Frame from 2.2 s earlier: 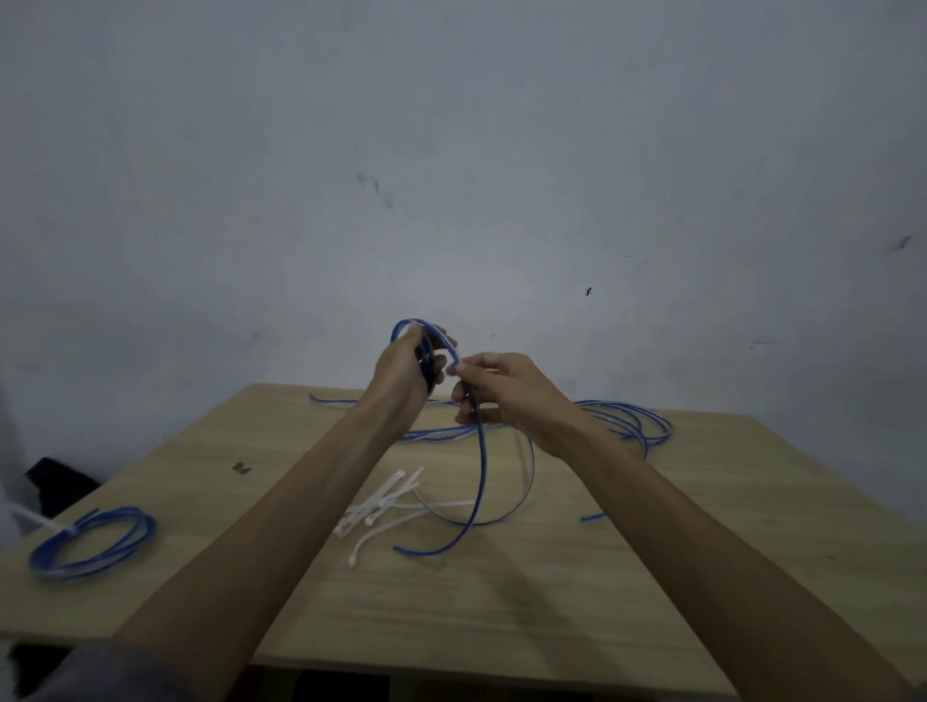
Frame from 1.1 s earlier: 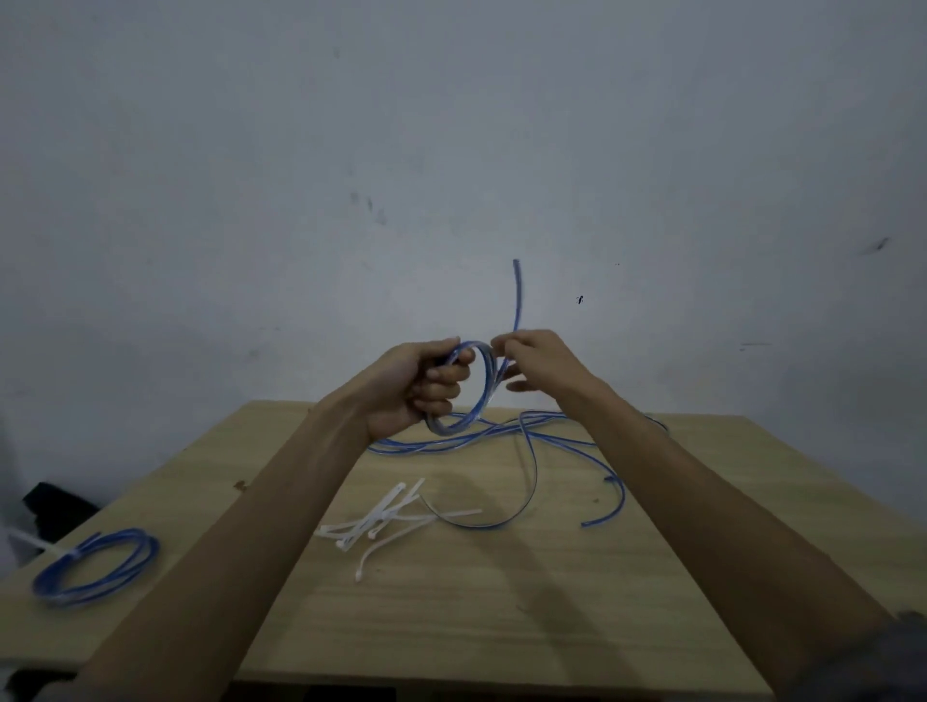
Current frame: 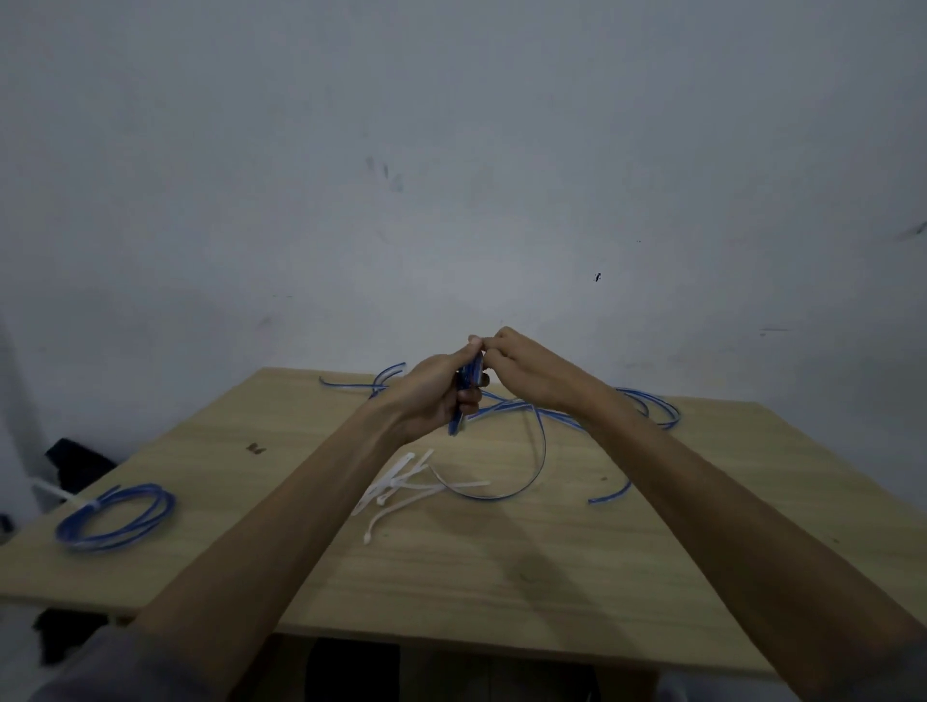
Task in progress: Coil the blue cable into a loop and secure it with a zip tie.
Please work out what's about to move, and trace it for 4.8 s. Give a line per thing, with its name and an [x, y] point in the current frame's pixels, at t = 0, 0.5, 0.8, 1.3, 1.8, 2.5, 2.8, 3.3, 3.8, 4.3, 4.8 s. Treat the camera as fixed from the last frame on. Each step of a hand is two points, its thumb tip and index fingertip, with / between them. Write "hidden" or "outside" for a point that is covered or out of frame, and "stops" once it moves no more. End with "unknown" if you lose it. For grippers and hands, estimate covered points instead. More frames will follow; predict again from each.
blue cable: [465, 391] [453, 412] [436, 421] [442, 446] [435, 425] [381, 466] [373, 478] [333, 473] [324, 451] [372, 443] [395, 459]
white zip tie: [400, 505] [400, 505] [400, 505] [400, 505] [400, 505] [400, 505] [400, 505] [400, 505] [392, 492] [400, 435] [407, 432]
left hand: [481, 339]/[487, 371] [461, 382]/[463, 395] [440, 404]/[450, 405] [437, 414]/[450, 410] [415, 363]/[421, 403] [378, 411]/[362, 430] [363, 412]/[356, 462] [319, 411]/[310, 458] [303, 393]/[303, 442] [344, 406]/[349, 428] [378, 415]/[379, 444]
right hand: [484, 347]/[481, 378] [463, 367]/[447, 371] [447, 381]/[427, 364] [445, 404]/[441, 390] [454, 387]/[471, 410] [388, 421]/[406, 419] [382, 434]/[395, 431] [399, 474]/[396, 471] [400, 490]/[404, 490] [405, 445]/[410, 444] [401, 427]/[406, 432]

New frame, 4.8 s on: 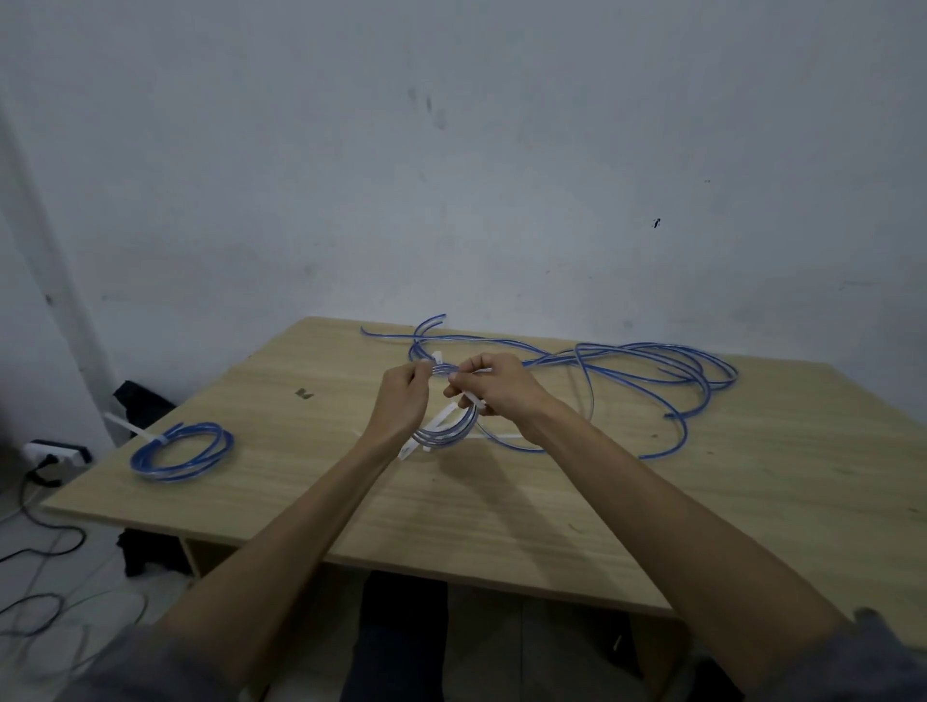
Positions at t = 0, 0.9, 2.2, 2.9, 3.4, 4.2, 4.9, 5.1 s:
blue cable: [443, 407] [449, 399] [463, 411] stops
white zip tie: [455, 381] [453, 357] [479, 360] [488, 352] [473, 351] [475, 358] [473, 351] [472, 347]
left hand: [426, 362]/[428, 391] [435, 347]/[454, 362] [463, 354]/[460, 384] [470, 350]/[453, 379] [447, 345]/[441, 378] [453, 334]/[471, 382] [461, 338]/[448, 389] [458, 337]/[446, 384]
right hand: [451, 375]/[456, 380] [458, 364]/[456, 380] [478, 334]/[472, 340] [504, 321]/[494, 336] [486, 319]/[479, 335] [474, 328]/[470, 332] [476, 323]/[474, 327] [478, 322]/[475, 323]

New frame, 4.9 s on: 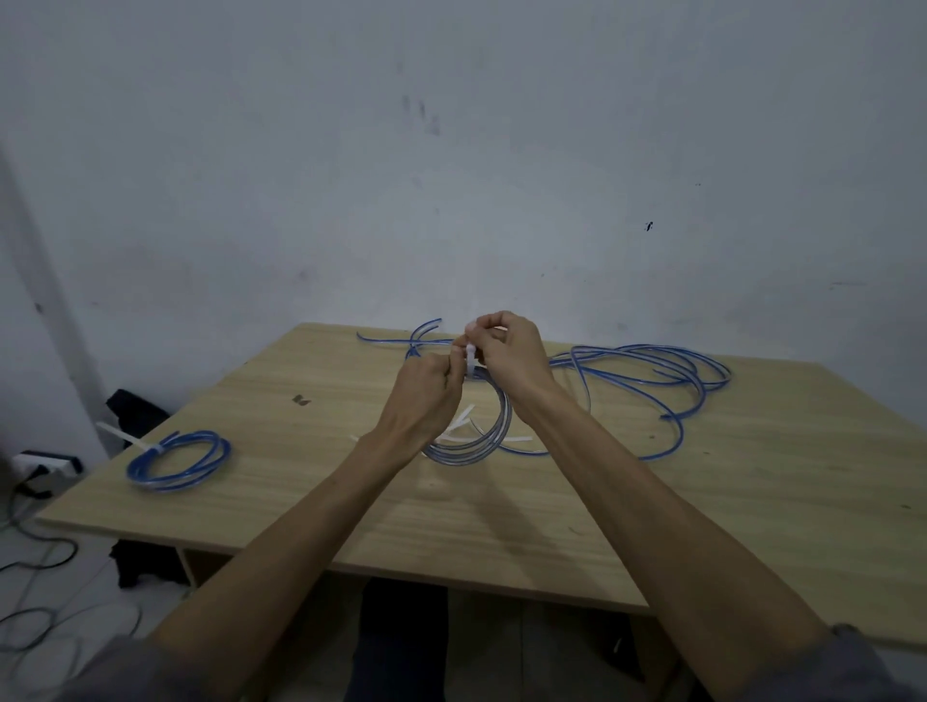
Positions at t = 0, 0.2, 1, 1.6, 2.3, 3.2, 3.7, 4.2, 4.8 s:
blue cable: [466, 418] [465, 418] [463, 423] [465, 418] [449, 389] [463, 414] [467, 422] [460, 422] [320, 401]
white zip tie: [471, 356] [470, 353] [469, 353] [473, 332] [434, 322] [470, 345] [474, 349] [464, 337] [310, 362]
left hand: [459, 344]/[447, 394] [455, 343]/[445, 389] [450, 348]/[462, 382] [473, 344]/[461, 385] [436, 320]/[435, 363] [441, 358]/[453, 379] [451, 359]/[465, 382] [463, 350]/[457, 380] [288, 338]/[296, 367]
right hand: [473, 328]/[472, 333] [475, 327]/[472, 328] [464, 351]/[458, 354] [470, 340]/[468, 343] [471, 375]/[461, 362] [470, 348]/[460, 356] [476, 357]/[468, 368] [463, 351]/[455, 357] [341, 378]/[337, 385]

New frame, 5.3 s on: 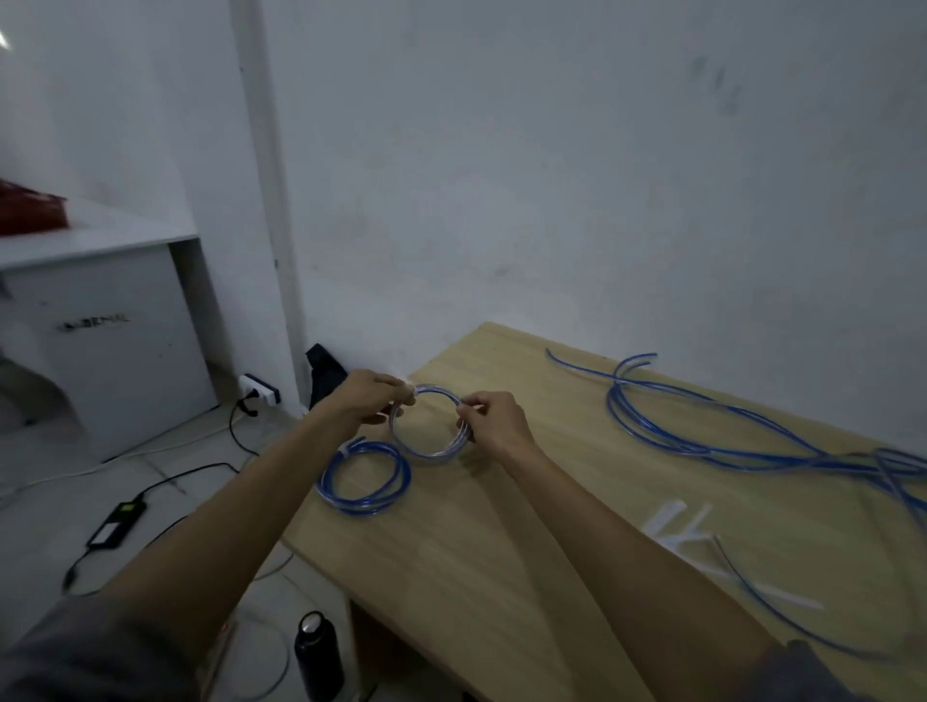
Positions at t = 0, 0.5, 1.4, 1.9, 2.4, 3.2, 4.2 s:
blue cable: [430, 424] [422, 430] [411, 421] stops
blue cable: [884, 470] [884, 470] [884, 470] [884, 470] [919, 470] outside [908, 264]
left hand: [414, 388]/[412, 395] [408, 407]/[385, 413] [522, 398]/[505, 402] [796, 532]/[775, 530] [917, 494]/[901, 435] outside outside
right hand: [458, 407]/[458, 409] [455, 408]/[458, 421] [542, 414]/[549, 428] [891, 516]/outside outside outside outside

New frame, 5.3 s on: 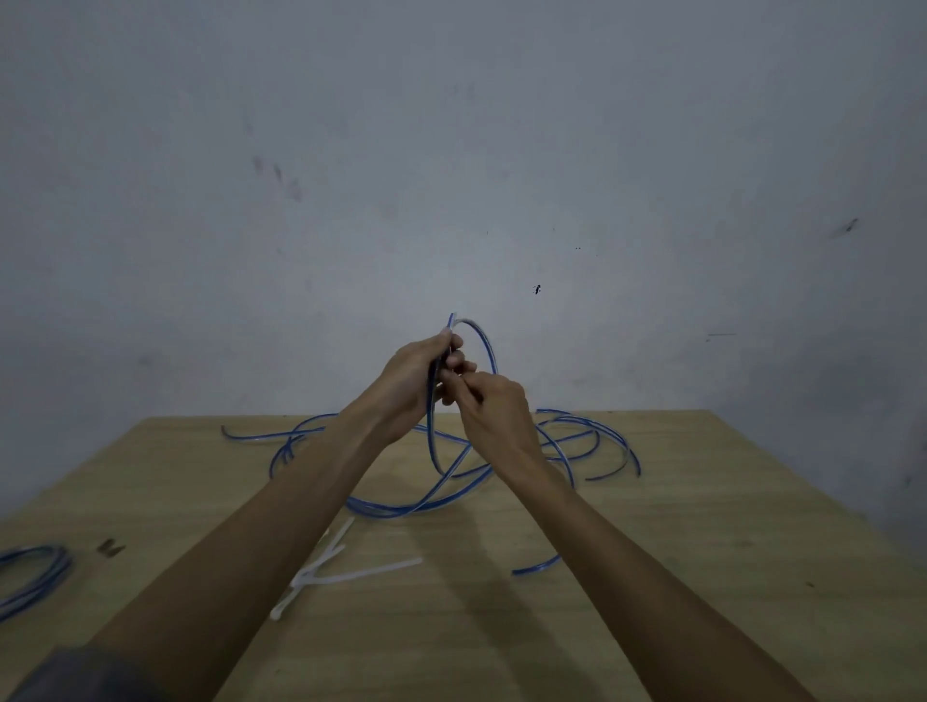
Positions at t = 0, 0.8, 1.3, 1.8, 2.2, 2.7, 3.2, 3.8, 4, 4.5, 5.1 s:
blue cable: [452, 362] [386, 324] [393, 372] [391, 361] [401, 414] [405, 413] [399, 421] [398, 463] [403, 475] [384, 473] [374, 493]
left hand: [446, 328]/[467, 348] [367, 258]/[363, 275] [406, 409]/[393, 444] [410, 382]/[397, 421] [429, 389]/[420, 439] [360, 383]/[394, 404] [375, 383]/[362, 423] [368, 417]/[359, 443] [383, 429]/[367, 462] [372, 427]/[352, 460] [365, 445]/[346, 464]
right hand: [446, 368]/[444, 398] [425, 421]/[431, 432] [434, 323]/[467, 317] [466, 320]/[457, 325] [478, 421]/[457, 423] [494, 476]/[487, 483] [463, 500]/[451, 496] [458, 421]/[439, 419] [434, 415]/[411, 418] [401, 426]/[382, 426] [380, 412]/[354, 452]

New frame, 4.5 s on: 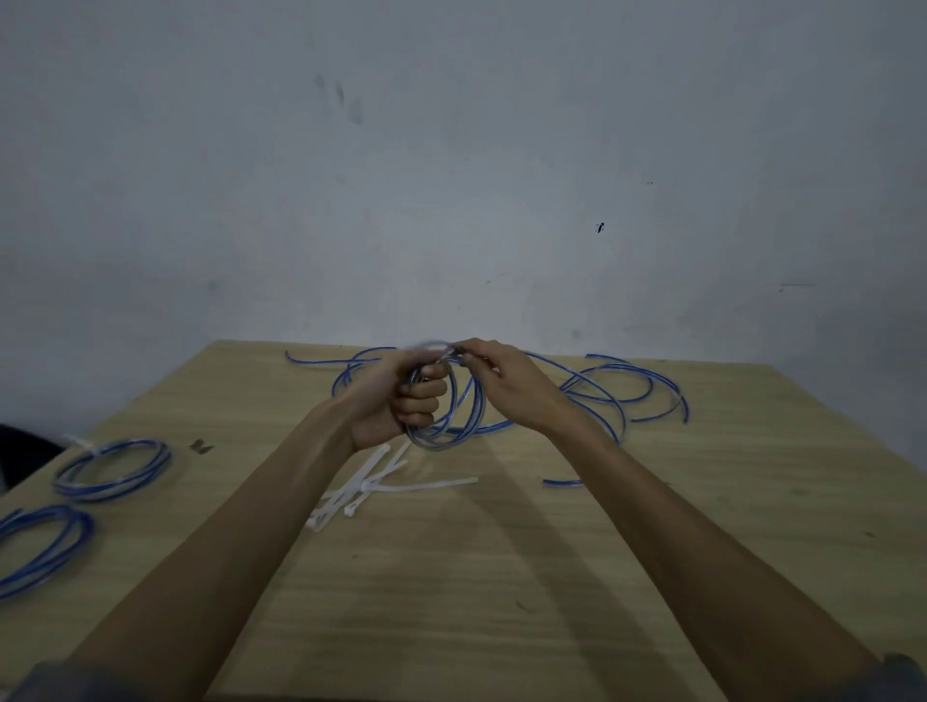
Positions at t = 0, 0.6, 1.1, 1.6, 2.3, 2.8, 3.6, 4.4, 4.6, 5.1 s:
blue cable: [445, 398] [436, 413] [439, 418] [429, 407] [433, 422] [412, 425] [341, 438] [324, 440] stops
white zip tie: [422, 485] [422, 485] [422, 485] [422, 485] [422, 485] [422, 485] [422, 485] [403, 495] [420, 496] [401, 457]
left hand: [442, 349]/[424, 378] [437, 365]/[420, 380] [430, 360]/[432, 391] [419, 347]/[418, 380] [425, 358]/[420, 395] [399, 363]/[401, 393] [333, 389]/[320, 412] [294, 387]/[294, 429] [284, 397]/[285, 422] [283, 398]/[286, 418]
right hand: [467, 352]/[448, 352] [451, 335]/[423, 373] [453, 353]/[456, 382] [448, 369]/[443, 380] [427, 361]/[441, 393] [411, 378]/[404, 378] [347, 395]/[359, 406] [401, 486]/[415, 493] [398, 490]/[415, 493] [374, 436]/[377, 449]

